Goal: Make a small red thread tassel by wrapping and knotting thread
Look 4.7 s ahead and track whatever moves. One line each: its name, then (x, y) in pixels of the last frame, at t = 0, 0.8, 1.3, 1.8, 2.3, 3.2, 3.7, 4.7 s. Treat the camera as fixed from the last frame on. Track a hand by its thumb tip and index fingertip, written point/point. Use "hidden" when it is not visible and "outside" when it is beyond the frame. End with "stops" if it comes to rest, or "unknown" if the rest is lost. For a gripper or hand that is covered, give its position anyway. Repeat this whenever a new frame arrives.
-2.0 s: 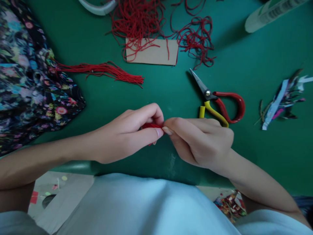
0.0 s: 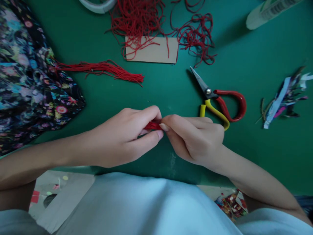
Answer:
small red thread tassel: (155, 125) (160, 124) (165, 126) (164, 131) (163, 129) (157, 121) (162, 122) (164, 126)
left hand: (159, 130)/(156, 134) (158, 122)/(147, 135) (152, 123)/(148, 133) (162, 128)/(148, 127) (161, 124)/(145, 125) (165, 127)/(157, 126) (159, 121)/(156, 126) (156, 120)/(156, 119)
right hand: (166, 122)/(168, 135) (168, 119)/(168, 129) (165, 118)/(165, 129) (160, 121)/(167, 137) (154, 123)/(166, 133) (169, 120)/(164, 132) (167, 117)/(167, 131) (160, 112)/(172, 134)

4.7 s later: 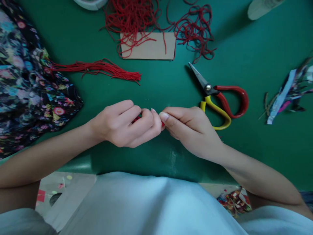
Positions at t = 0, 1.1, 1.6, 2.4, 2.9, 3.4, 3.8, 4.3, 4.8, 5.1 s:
small red thread tassel: (162, 125) (157, 118) (159, 121) (162, 130) (159, 122) (153, 115) (160, 113) (155, 119) (159, 123) (162, 125)
left hand: (154, 119)/(155, 118) (160, 120)/(156, 127) (160, 119)/(157, 127) (156, 123)/(153, 126) (157, 127)/(160, 117) (162, 115)/(157, 117) (157, 108)/(149, 112) (166, 124)/(157, 116) (161, 122)/(154, 125) (159, 121)/(145, 126)
right hand: (157, 111)/(171, 133) (159, 122)/(164, 125) (161, 113)/(165, 128) (158, 117)/(166, 136) (161, 111)/(167, 129) (166, 115)/(168, 126) (169, 107)/(170, 122) (163, 113)/(165, 127) (161, 114)/(164, 129) (158, 114)/(169, 132)

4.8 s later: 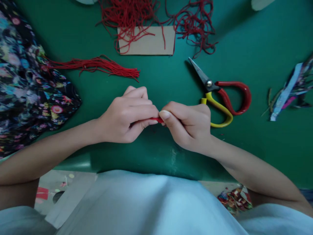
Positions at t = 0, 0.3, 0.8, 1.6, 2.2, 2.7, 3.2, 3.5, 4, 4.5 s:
left hand: (160, 119)/(153, 122) (158, 119)/(144, 124) (155, 116)/(150, 121) (154, 114)/(147, 121) (157, 116)/(151, 121) (158, 124)/(148, 121) (166, 131)/(156, 116) (164, 125)/(154, 120) (157, 117)/(147, 124) (156, 119)/(152, 125)
right hand: (160, 111)/(163, 127) (157, 110)/(168, 129) (161, 116)/(159, 112) (165, 113)/(160, 118) (161, 115)/(162, 121) (158, 119)/(161, 127) unknown

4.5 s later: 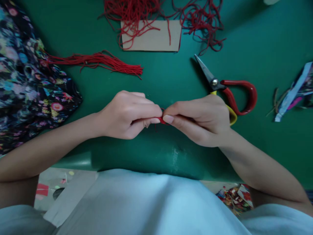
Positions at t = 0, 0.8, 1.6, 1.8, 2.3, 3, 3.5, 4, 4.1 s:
small red thread tassel: (161, 120) (166, 124) (162, 120) (161, 122) (162, 118) (162, 117) (167, 131) (161, 124) (156, 126)
left hand: (160, 119)/(155, 124) (158, 116)/(149, 121) (161, 120)/(159, 118) (162, 126)/(161, 123) (161, 118)/(159, 122) (152, 109)/(158, 115) (159, 123)/(154, 125) (159, 124)/(155, 122) (163, 136)/(156, 125)
right hand: (166, 114)/(164, 125) (161, 117)/(166, 129) (166, 120)/(165, 128) (169, 123)/(164, 127) (166, 122)/(163, 127) (163, 112)/(162, 121) (162, 122)/(163, 136) (162, 125)/(160, 133) (164, 127)/(159, 127)

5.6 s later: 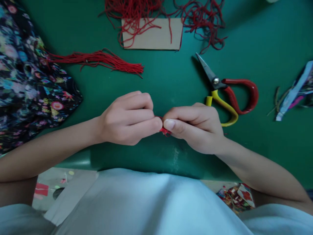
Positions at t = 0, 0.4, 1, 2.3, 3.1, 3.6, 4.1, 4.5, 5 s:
small red thread tassel: (164, 131) (165, 134) (166, 136) (161, 119) (165, 130) (165, 125) (162, 119) (157, 118) (161, 120)
right hand: (163, 121)/(167, 135) (162, 122)/(166, 132) (160, 125)/(162, 136) (163, 121)/(166, 126) (160, 119)/(167, 134) (160, 112)/(166, 131) (163, 111)/(165, 122) (163, 116)/(163, 124) (162, 118)/(164, 122)

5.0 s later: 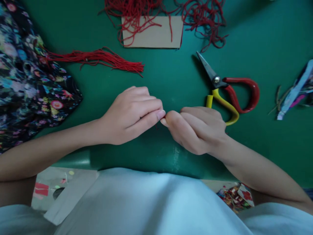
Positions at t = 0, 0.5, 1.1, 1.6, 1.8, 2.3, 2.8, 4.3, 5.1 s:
small red thread tassel: (161, 119) (163, 114) (165, 120) (165, 122) (162, 117) (156, 116) (155, 118) (161, 116) (164, 118)
left hand: (164, 112)/(151, 122) (165, 112)/(159, 118) (159, 114)/(158, 118) (160, 116)/(155, 118) (162, 116)/(154, 116) (169, 125)/(156, 115) (165, 118)/(164, 111) (162, 112)/(158, 118) (155, 114)/(154, 117)
right hand: (163, 117)/(165, 122) (165, 111)/(167, 121) (165, 108)/(167, 124) (163, 110)/(164, 128) (166, 108)/(163, 121) (164, 113)/(164, 123) (161, 117)/(163, 120) (163, 110)/(164, 120) (163, 109)/(164, 123)

